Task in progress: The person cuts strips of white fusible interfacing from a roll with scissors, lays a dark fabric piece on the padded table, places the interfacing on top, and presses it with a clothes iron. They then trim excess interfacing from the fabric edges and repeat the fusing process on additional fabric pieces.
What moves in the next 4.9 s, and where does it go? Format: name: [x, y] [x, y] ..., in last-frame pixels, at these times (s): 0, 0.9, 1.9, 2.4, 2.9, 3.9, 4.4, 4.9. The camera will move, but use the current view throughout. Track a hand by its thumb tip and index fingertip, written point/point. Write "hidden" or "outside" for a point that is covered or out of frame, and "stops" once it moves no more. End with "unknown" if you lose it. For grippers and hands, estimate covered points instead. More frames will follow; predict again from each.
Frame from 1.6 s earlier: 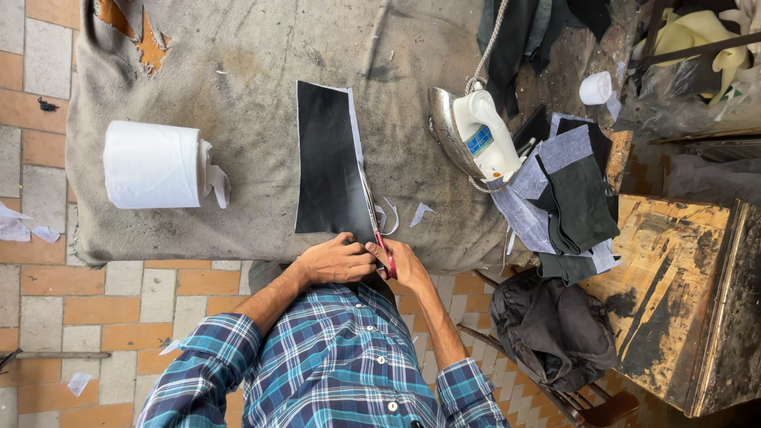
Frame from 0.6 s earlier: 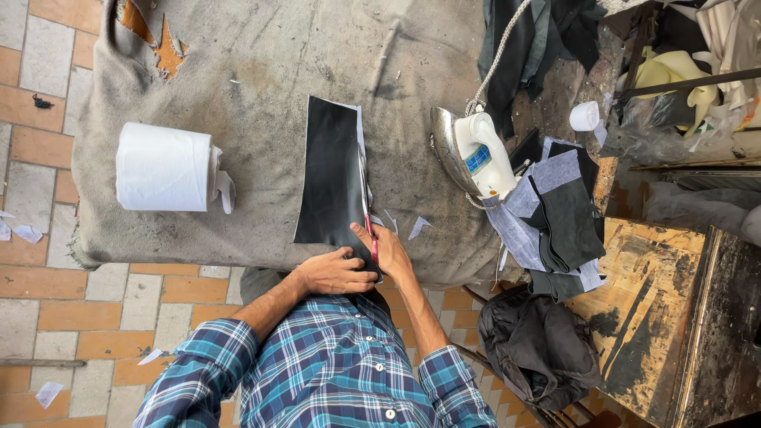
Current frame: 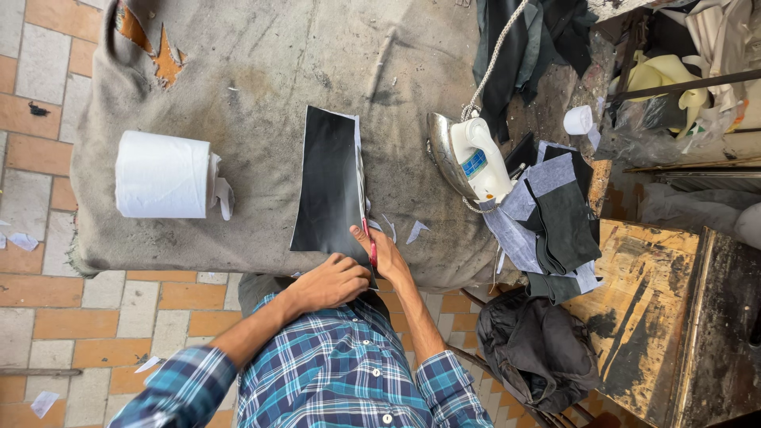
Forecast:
red-handled scissors: [367, 231] [363, 221] [368, 230] [375, 246] [375, 245] [376, 235] [375, 239] [376, 227]
black fabric piece with fused white backing: [329, 185] [330, 179] [340, 196] [344, 190] [362, 190] [363, 192] [365, 201] [347, 206]
thin curved white interfacing scrap: [391, 227] [391, 227] [391, 227] [391, 227] [391, 227] [391, 227] [391, 227] [404, 249]
left hand: [361, 290]/[367, 280] [338, 253]/[354, 220] [348, 152]/[346, 146] [343, 161]/[342, 168] [353, 174]/[350, 172] [355, 181]/[354, 179] [359, 191]/[360, 183] [350, 206]/[342, 209]
right hand: [352, 225]/[364, 247] [356, 220]/[356, 244] [367, 234]/[365, 251] [378, 270]/[374, 269] [376, 277]/[373, 267] [385, 257]/[377, 267] [388, 262]/[379, 271] [372, 250]/[385, 265]

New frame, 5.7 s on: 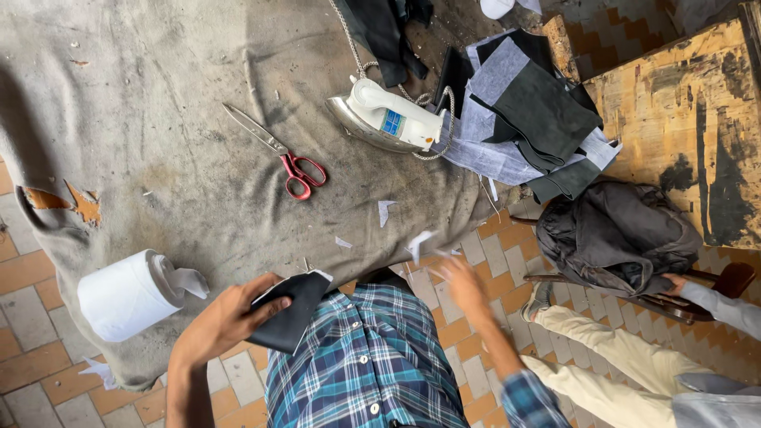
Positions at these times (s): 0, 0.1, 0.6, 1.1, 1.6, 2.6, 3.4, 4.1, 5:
black fabric piece with fused white backing: [293, 309] [291, 312] [295, 308] [277, 313] [329, 306] [555, 85] [546, 87] stops
dark grey-green fabric piece: hidden hidden hidden hidden hidden outside outside [392, 189] [319, 232]
large white interfacing roll: [128, 295] [128, 295] [128, 295] [128, 295] [128, 295] [128, 295] [128, 295] [128, 295] [120, 282]
V-shaped white interfacing scrap: [385, 210] [385, 210] [343, 241] hidden hidden hidden hidden hidden hidden
left hand: [288, 303]/[285, 298] [288, 302]/[282, 298] [291, 306]/[286, 300] [268, 313]/[266, 305] [322, 306]/[321, 294] [333, 248]/[306, 228] [336, 267]/[294, 238] [406, 225]/[398, 186] [164, 270]/[65, 282]
right hand: [441, 270]/[440, 270] [459, 290]/[461, 275] [348, 238]/[345, 228] [438, 271]/[438, 246] [440, 328]/[445, 307] [626, 55]/[637, 46] [386, 60]/[398, 49] [418, 216]/[411, 195] [216, 275]/[208, 249]

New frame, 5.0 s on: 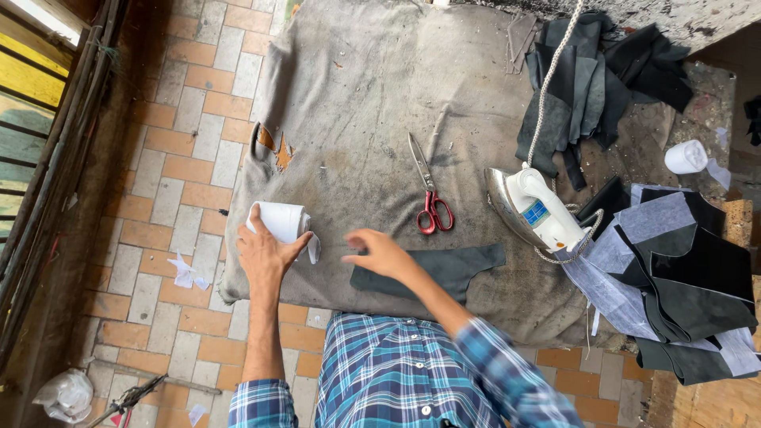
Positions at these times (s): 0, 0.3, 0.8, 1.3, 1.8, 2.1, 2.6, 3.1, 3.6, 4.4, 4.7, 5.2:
large white interfacing roll: [277, 225] [277, 233] [307, 240] [304, 243] [302, 237] stops
left hand: [309, 234]/[252, 206] [306, 242]/[251, 219] [336, 259]/[290, 229] [334, 263]/[290, 233] [383, 264]/[387, 242] [383, 262]/[382, 251] [384, 272]/[383, 235] [396, 275]/[405, 244] [395, 280]/[402, 255] [411, 292]/[402, 279] [383, 283]/[366, 275] [378, 278]/[366, 267]
right hand: [340, 260]/[344, 236] [313, 257]/[320, 249] [482, 275]/[479, 271] [500, 289]/[496, 274] [505, 267]/[505, 273] [476, 265]/[492, 254] [473, 271]/[465, 254] [498, 271]/[505, 244] [432, 265]/[428, 250] [424, 300]/[425, 283] [463, 297]/[460, 293] [483, 267]/[485, 261]

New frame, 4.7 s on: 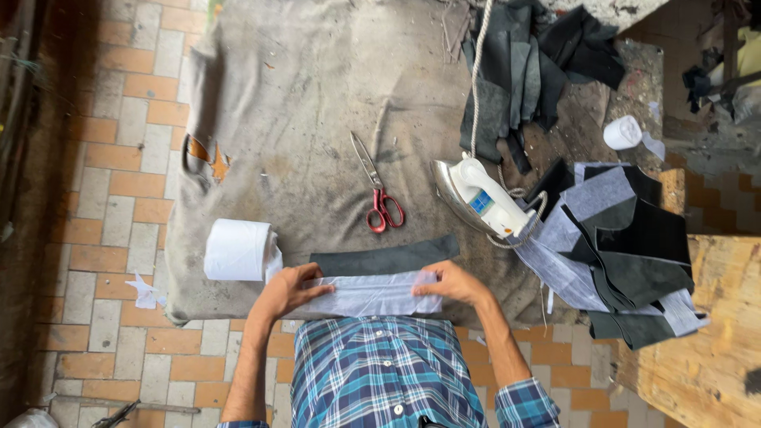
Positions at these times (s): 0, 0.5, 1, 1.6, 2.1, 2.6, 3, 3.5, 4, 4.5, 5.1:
left hand: [332, 289]/[316, 282] [329, 283]/[317, 274] [323, 273]/[309, 269] [316, 261]/[302, 260] [309, 261]/[297, 264] [308, 254]/[296, 259] [311, 255]/[299, 259] [312, 255]/[299, 260] [313, 254]/[300, 260] [317, 256]/[303, 258] [316, 256]/[299, 253]
right hand: [415, 294]/[412, 289] [435, 261]/[437, 254] [444, 265]/[452, 262] [448, 266]/[442, 258] [451, 268]/[445, 259] [449, 267]/[446, 257] [454, 266]/[456, 260] [458, 263]/[459, 261] [461, 261]/[464, 259] [460, 263]/[455, 255] [458, 270]/[449, 254]

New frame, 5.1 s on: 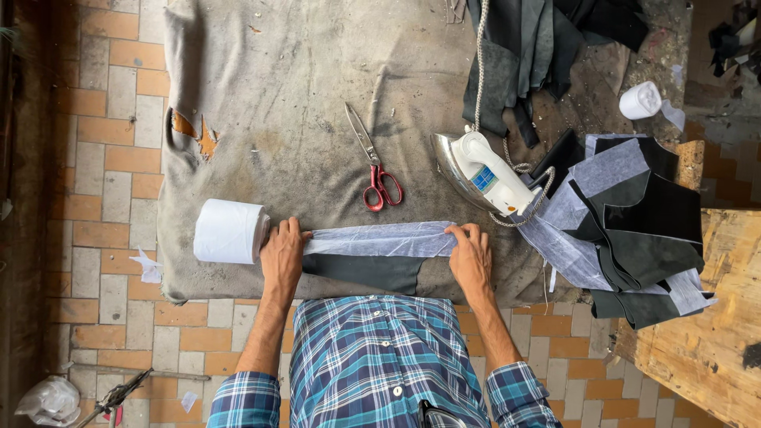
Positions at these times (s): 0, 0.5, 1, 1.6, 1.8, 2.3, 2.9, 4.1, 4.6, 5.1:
left hand: [311, 234]/[294, 231] [312, 241]/[301, 230] [318, 255]/[304, 229] [309, 263]/[305, 231] [301, 263]/[303, 231] [298, 259]/[303, 230] [289, 248]/[303, 235] [310, 252]/[290, 250] [310, 239]/[290, 248] [302, 240]/[295, 242]

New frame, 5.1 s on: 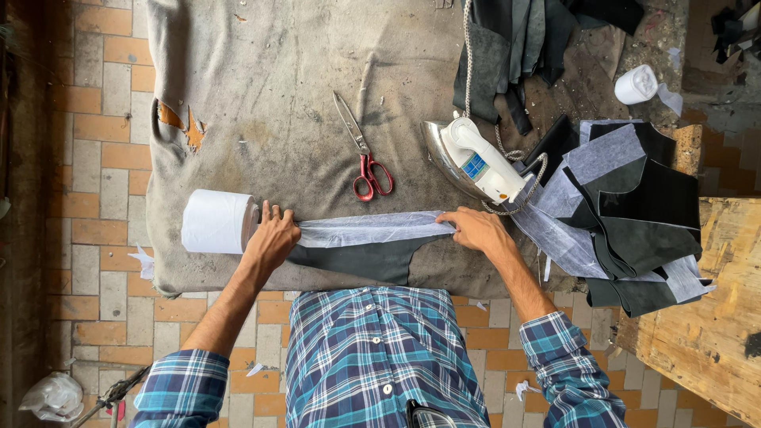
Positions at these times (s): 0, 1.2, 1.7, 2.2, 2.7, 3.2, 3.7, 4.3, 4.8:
white clothes iron: [473, 164] [473, 164] [473, 164] [473, 164] [473, 164] [473, 164] [474, 160] [459, 241] [457, 247]
left hand: [293, 231]/[285, 233] [287, 257]/[285, 239] [293, 256]/[288, 226] [293, 244]/[292, 226] [368, 248]/[388, 227] [387, 247]/[414, 233] [386, 246]/[415, 231] [389, 246]/[413, 230] [333, 249]/[328, 233]
right hand: [461, 237]/[439, 221] [446, 245]/[441, 220] [461, 239]/[442, 220] [443, 238]/[442, 221] [442, 241]/[441, 220] [448, 240]/[452, 217] [476, 165]/[501, 144] [452, 226]/[464, 234] [440, 231]/[461, 245]

